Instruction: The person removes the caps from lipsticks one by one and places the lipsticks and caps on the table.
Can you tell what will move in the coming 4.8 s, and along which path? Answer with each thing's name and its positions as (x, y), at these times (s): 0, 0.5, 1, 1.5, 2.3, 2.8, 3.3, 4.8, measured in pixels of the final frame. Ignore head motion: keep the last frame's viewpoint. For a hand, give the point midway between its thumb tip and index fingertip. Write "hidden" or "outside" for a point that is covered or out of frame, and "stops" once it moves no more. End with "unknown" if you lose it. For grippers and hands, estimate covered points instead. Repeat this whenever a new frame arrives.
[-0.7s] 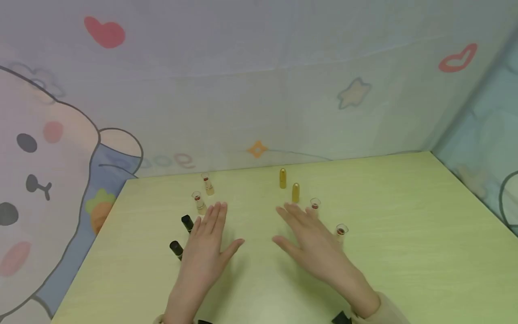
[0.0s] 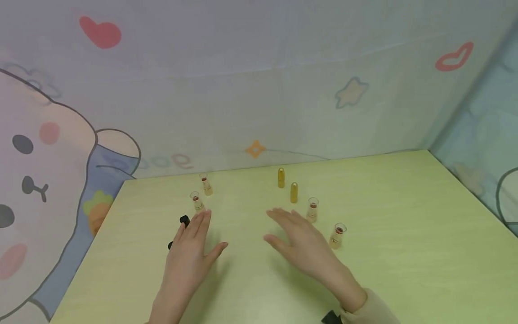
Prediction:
left hand: (228, 223) (214, 223) (207, 225) (200, 229) (194, 235) (196, 238) (198, 239) (196, 247)
right hand: (273, 219) (261, 222) (253, 224) (237, 227) (214, 229) (204, 230) (191, 232) (183, 241)

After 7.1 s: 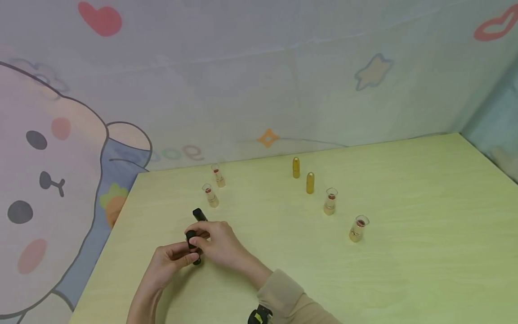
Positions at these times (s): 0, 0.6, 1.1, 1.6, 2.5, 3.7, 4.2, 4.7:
black lipstick cap: (191, 238) (191, 238) (190, 236) (194, 234) (199, 243) (204, 254) stops
right hand: (201, 232) (200, 231) (201, 230) (203, 226) (209, 238) (214, 249) stops

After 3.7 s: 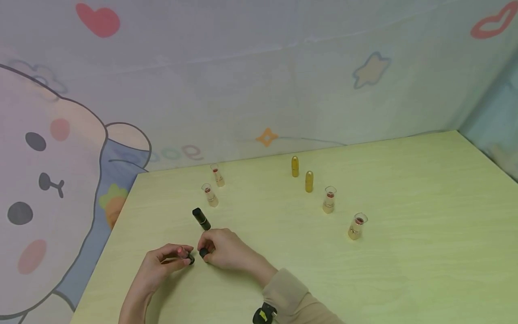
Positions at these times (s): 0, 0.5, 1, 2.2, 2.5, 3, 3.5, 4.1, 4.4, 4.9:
left hand: (205, 247) (204, 249) (205, 248) (206, 242) (205, 237) (199, 225) (198, 219) (209, 216) (214, 216) (216, 217)
right hand: (214, 248) (215, 249) (216, 251) (212, 245) (214, 238) (220, 218) (217, 206) (209, 205) stops

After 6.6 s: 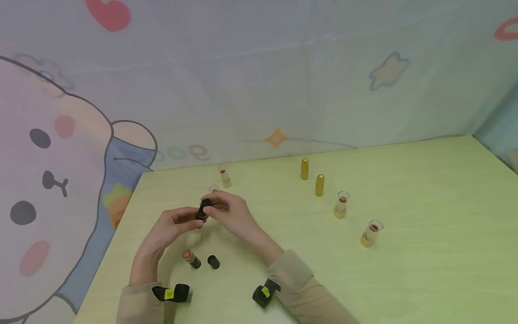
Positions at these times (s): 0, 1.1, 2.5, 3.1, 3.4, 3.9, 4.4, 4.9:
black and gold lipstick: (201, 217) (201, 219) (201, 215) (198, 217) (197, 219) (197, 221) (199, 226) (199, 228)
black lipstick cap: (206, 206) (211, 206) (219, 203) (219, 210) (218, 216) (218, 221) (217, 225) (218, 230)
left hand: (216, 212) (216, 215) (215, 214) (213, 215) (211, 217) (212, 216) (213, 221) (214, 223)
right hand: (214, 201) (222, 200) (230, 196) (229, 202) (227, 208) (226, 214) (225, 219) (225, 224)

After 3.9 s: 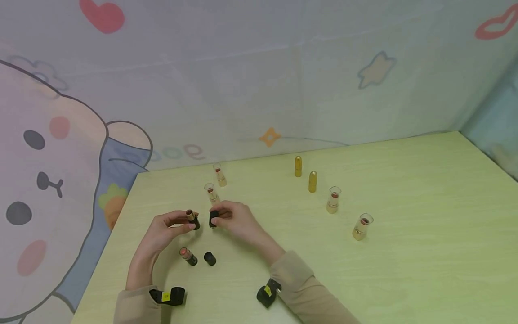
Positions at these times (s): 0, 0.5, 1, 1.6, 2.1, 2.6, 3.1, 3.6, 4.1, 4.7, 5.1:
black lipstick cap: (214, 219) (213, 223) (214, 228) (213, 231) stops
left hand: (208, 215) (209, 219) (210, 221) (209, 222) (208, 222) (208, 220) (208, 215) (205, 203) (212, 196) (220, 195) (222, 196)
right hand: (222, 212) (220, 217) (220, 222) (221, 225) (221, 226) (223, 221) (227, 217) (230, 206) (230, 190) (221, 185) (220, 187)

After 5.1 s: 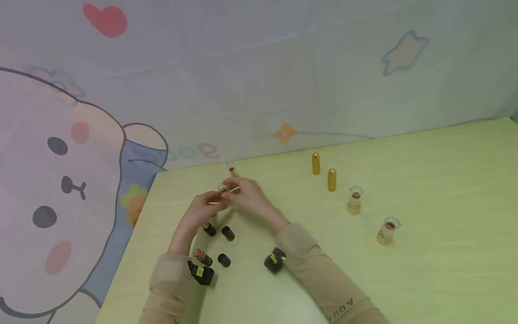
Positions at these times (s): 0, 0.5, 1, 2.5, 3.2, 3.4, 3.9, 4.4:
pale metallic lipstick: (227, 199) (226, 200) (226, 200) (224, 188) (233, 188) (235, 188) (245, 189) (245, 188)
clear lipstick cap: (223, 189) (223, 189) (223, 190) (227, 180) (236, 175) (239, 174) (250, 174) (253, 169)
left hand: (236, 195) (238, 198) (238, 199) (237, 187) (245, 186) (247, 186) (255, 191) (255, 190)
right hand: (233, 187) (232, 191) (233, 191) (236, 174) (246, 171) (248, 171) (257, 170) (261, 163)

